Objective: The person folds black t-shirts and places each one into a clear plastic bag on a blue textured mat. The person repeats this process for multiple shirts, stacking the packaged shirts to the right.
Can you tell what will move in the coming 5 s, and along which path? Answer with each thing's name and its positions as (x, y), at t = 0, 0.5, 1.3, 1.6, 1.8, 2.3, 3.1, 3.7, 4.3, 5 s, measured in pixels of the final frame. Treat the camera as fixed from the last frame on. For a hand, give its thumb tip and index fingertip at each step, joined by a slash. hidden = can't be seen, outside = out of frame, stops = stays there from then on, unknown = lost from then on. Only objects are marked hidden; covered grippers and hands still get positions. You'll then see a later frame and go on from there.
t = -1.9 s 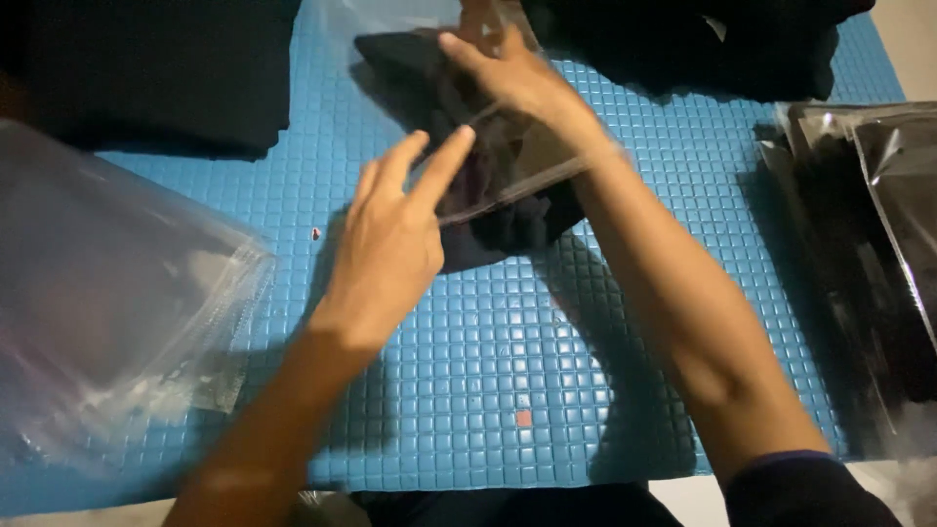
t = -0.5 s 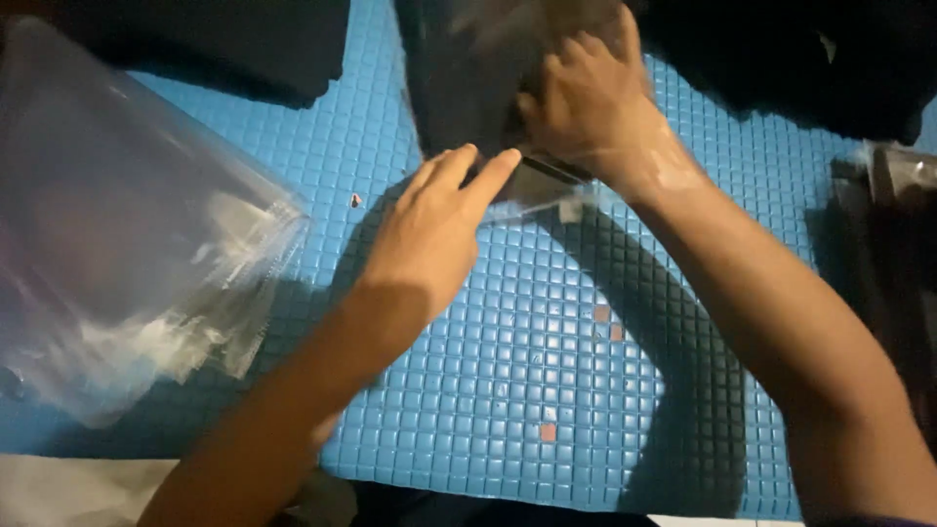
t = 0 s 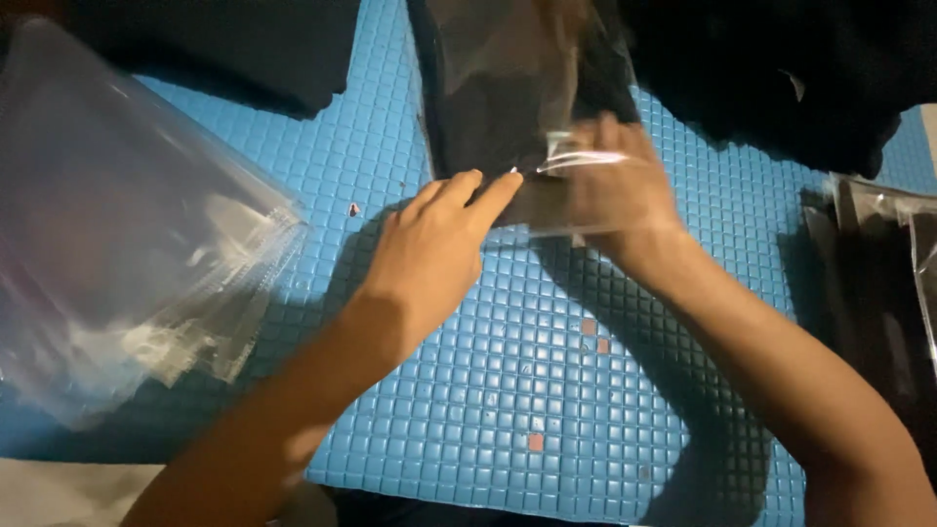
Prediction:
folded black t-shirt: (520, 85) (533, 92) (510, 104) (515, 111) (516, 106) (519, 124) (566, 102) (556, 97) (572, 114) (579, 112)
clear plastic bag: (524, 102) (538, 111) (519, 120) (522, 129) (526, 125) (527, 140) (549, 135) (543, 133) (550, 147) (561, 149)
left hand: (452, 230)/(508, 175) (455, 248)/(545, 194) (472, 263)/(536, 215) (477, 264)/(536, 220) (474, 265)/(534, 220) (472, 275)/(545, 217) (466, 272)/(553, 193) (497, 272)/(549, 206) (506, 285)/(530, 227) (514, 299)/(527, 258)
right hand: (560, 196)/(573, 136) (471, 168)/(484, 102) (501, 71)/(534, 13) (503, 31)/(540, 5) (485, 66)/(527, 15) (463, 156)/(488, 84) (486, 154)/(502, 88) (547, 106)/(583, 58) (580, 193)/(594, 100) (586, 260)/(586, 192)

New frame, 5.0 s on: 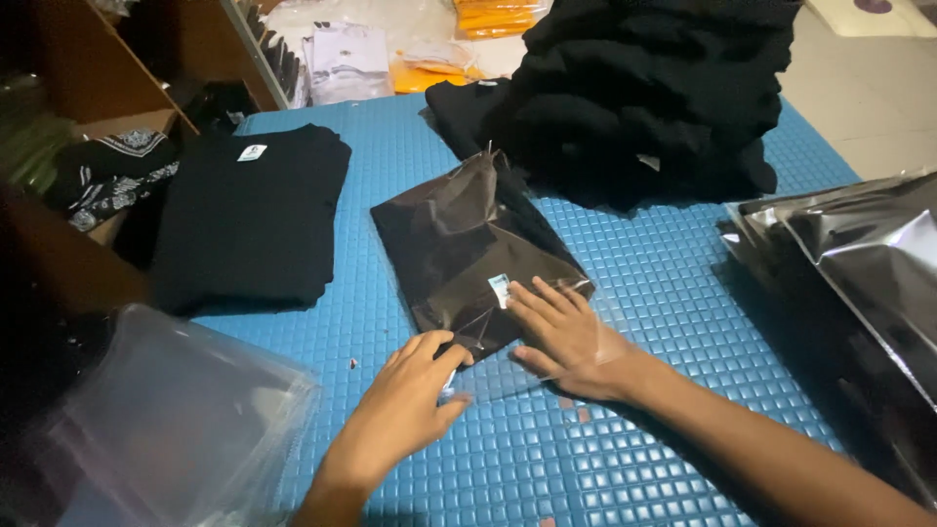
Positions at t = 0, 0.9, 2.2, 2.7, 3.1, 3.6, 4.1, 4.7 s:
folded black t-shirt: (471, 252) (482, 289) outside outside (799, 265) stops
clear plastic bag: (483, 274) (504, 313) outside outside (803, 270) stops
folded black t-shirt: (252, 215) (252, 215) (252, 215) (252, 215) (252, 215) (263, 207) (309, 254) (523, 384)
left hand: (468, 402)/(471, 366) (449, 327)/(450, 305) (872, 213)/(852, 173) (923, 265)/(933, 209) (457, 255)/(457, 208) (283, 281)/(287, 263) (345, 252)/(366, 245) (469, 321)/(468, 292)
right hand: (514, 353)/(504, 300) (588, 316)/(583, 295) outside unknown

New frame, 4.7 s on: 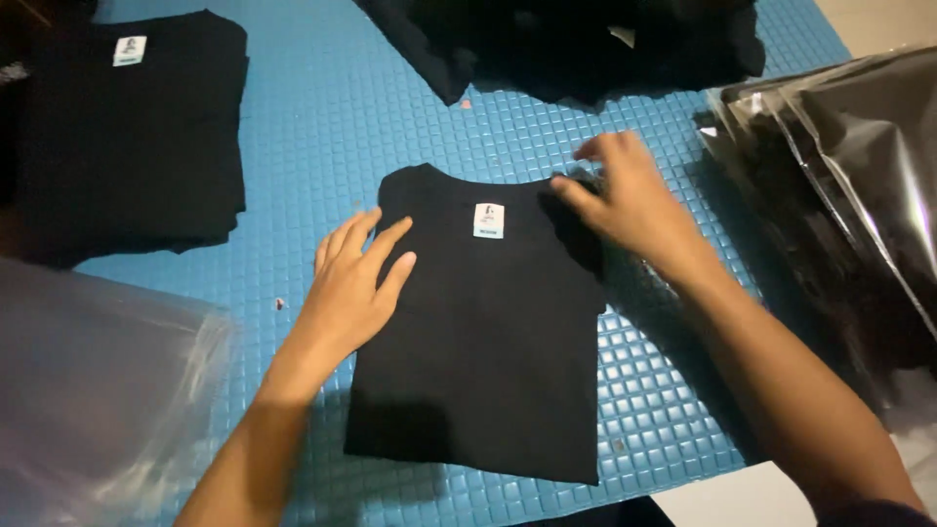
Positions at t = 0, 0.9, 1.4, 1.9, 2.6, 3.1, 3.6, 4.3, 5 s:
folded black t-shirt: (480, 322) (476, 327) (469, 328) (470, 307) (496, 295) (483, 300) (489, 283) stops
clear plastic bag: (95, 395) (95, 395) (95, 395) (95, 395) (95, 395) (95, 395) (95, 395) (33, 403) (380, 204)
left hand: (410, 260)/(408, 224) (367, 241)/(323, 197) (405, 256)/(380, 192) (444, 295)/(415, 216) (428, 333)/(394, 233) (424, 298)/(398, 249) (258, 372)/(243, 331) (65, 498)/(16, 472) (79, 496)/(55, 468)
right hand: (554, 196)/(576, 162) (565, 260)/(572, 215) (543, 208)/(556, 173) (491, 290)/(482, 209) (510, 254)/(500, 215) (501, 271)/(484, 221) (488, 255)/(453, 217) (99, 378)/(104, 361) (419, 102)/(407, 127)

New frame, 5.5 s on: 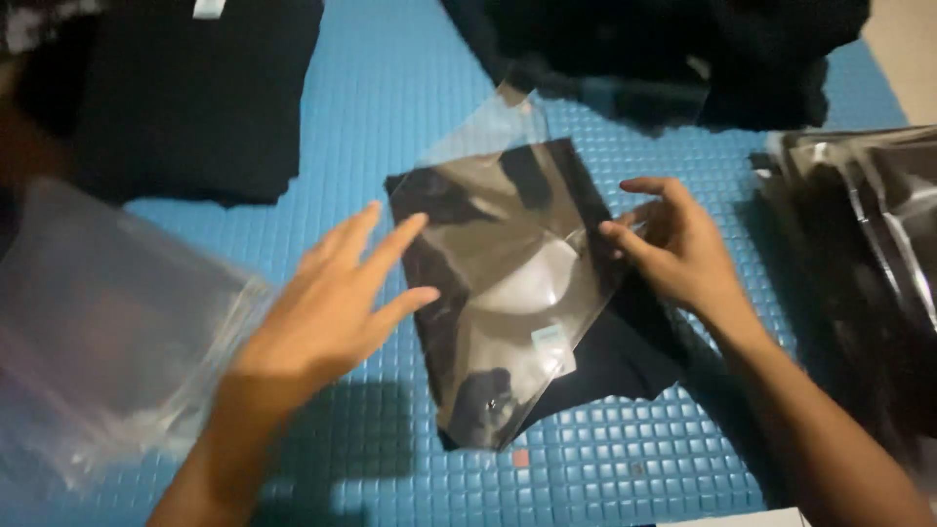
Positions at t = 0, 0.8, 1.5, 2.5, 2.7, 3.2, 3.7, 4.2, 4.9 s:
clear plastic bag: (527, 256) (524, 311) (520, 305) (488, 255) (477, 208) (453, 216) (454, 190) (440, 184) (448, 202)
left hand: (427, 294)/(419, 220) (460, 326)/(466, 229) (438, 340)/(454, 240) (413, 206)/(447, 129) (521, 152)/(508, 67) (523, 308)/(538, 264) (494, 262)/(505, 239) (450, 327)/(467, 283) (405, 343)/(411, 324)
right hand: (605, 231)/(623, 192) (627, 237)/(629, 227) (637, 238)/(628, 233) (640, 252)/(602, 241) (634, 332)/(576, 251) (550, 312)/(536, 273) (520, 292)/(499, 262) (469, 201)/(450, 135) (378, 159)/(401, 105)

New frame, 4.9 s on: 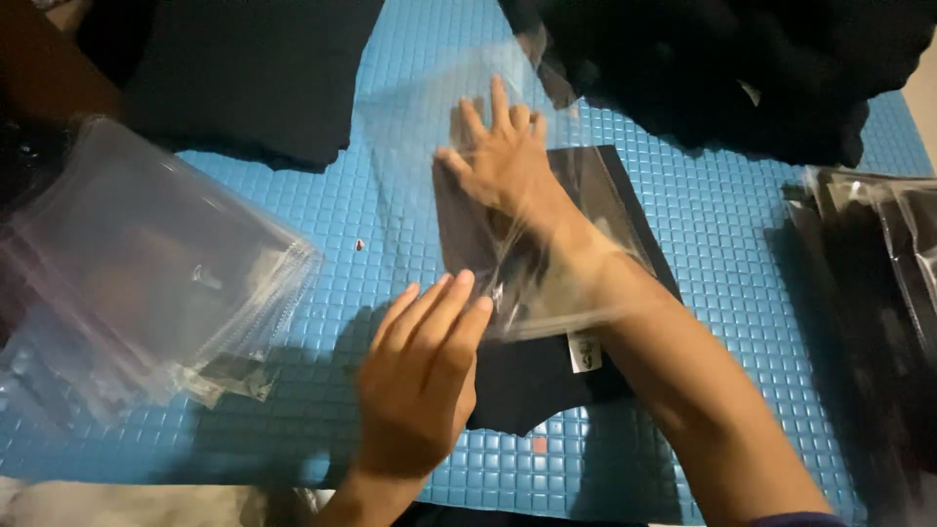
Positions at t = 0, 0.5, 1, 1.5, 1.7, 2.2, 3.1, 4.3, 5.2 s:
folded black t-shirt: (549, 285) (549, 285) (549, 285) (549, 285) (561, 280) (595, 308) (650, 396) (609, 336) (577, 290)
clear plastic bag: (498, 198) (501, 193) (478, 159) (494, 113) (513, 111) (485, 114) (467, 145) (536, 113) (563, 147)
left hand: (473, 321)/(487, 304) (477, 331)/(481, 324) (388, 212)/(416, 195) (477, 149)/(479, 142) (499, 142)/(476, 144) (409, 111)/(389, 119) (406, 110)/(379, 124) (526, 176)/(493, 165) (569, 236)/(597, 240)
right hand: (437, 146)/(463, 97) (441, 112)/(459, 101) (421, 232)/(441, 122) (684, 269)/(707, 273) (612, 289)/(663, 262) (677, 283)/(671, 225) (615, 492)/(634, 377) (668, 348)/(612, 283) (593, 263)/(583, 214)

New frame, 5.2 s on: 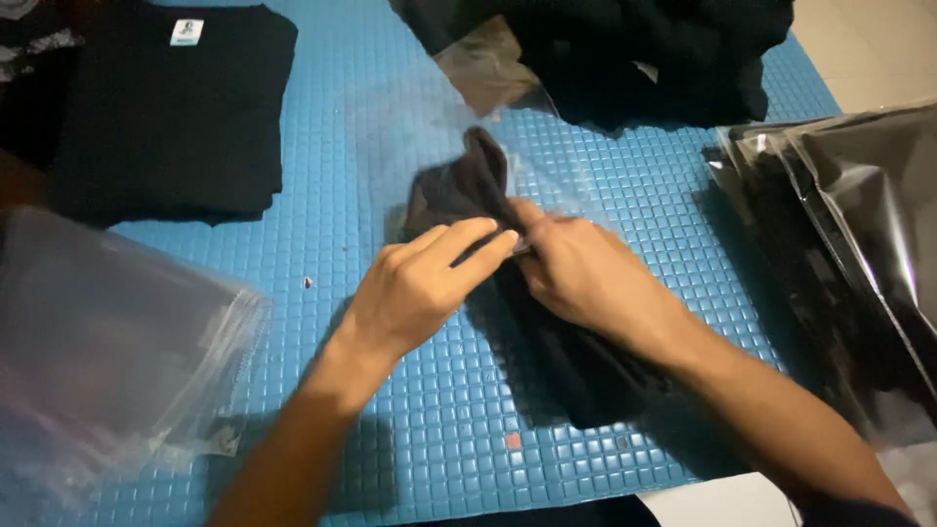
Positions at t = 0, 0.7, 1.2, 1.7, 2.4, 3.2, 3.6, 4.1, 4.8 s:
folded black t-shirt: (527, 285) (474, 207) (446, 204) (421, 161) (415, 165) (408, 150) (404, 151) (410, 150) (430, 153)
clear plastic bag: (461, 161) (433, 149) (412, 159) (421, 168) (423, 181) (422, 162) (419, 164) (426, 163) (442, 173)
left hand: (484, 241)/(512, 240) (412, 244)/(429, 217) (412, 271)/(451, 208) (386, 300)/(447, 237) (396, 298)/(431, 239) (403, 287)/(425, 235) (409, 292)/(436, 244) (420, 299)/(442, 244) (428, 243)/(395, 198)
right hand: (522, 260)/(508, 216) (468, 127)/(485, 118) (454, 255)/(436, 180) (407, 158)/(395, 123) (356, 180)/(369, 125) (358, 226)/(349, 175) (386, 179)/(418, 127) (388, 185)/(400, 130) (518, 264)/(506, 233)

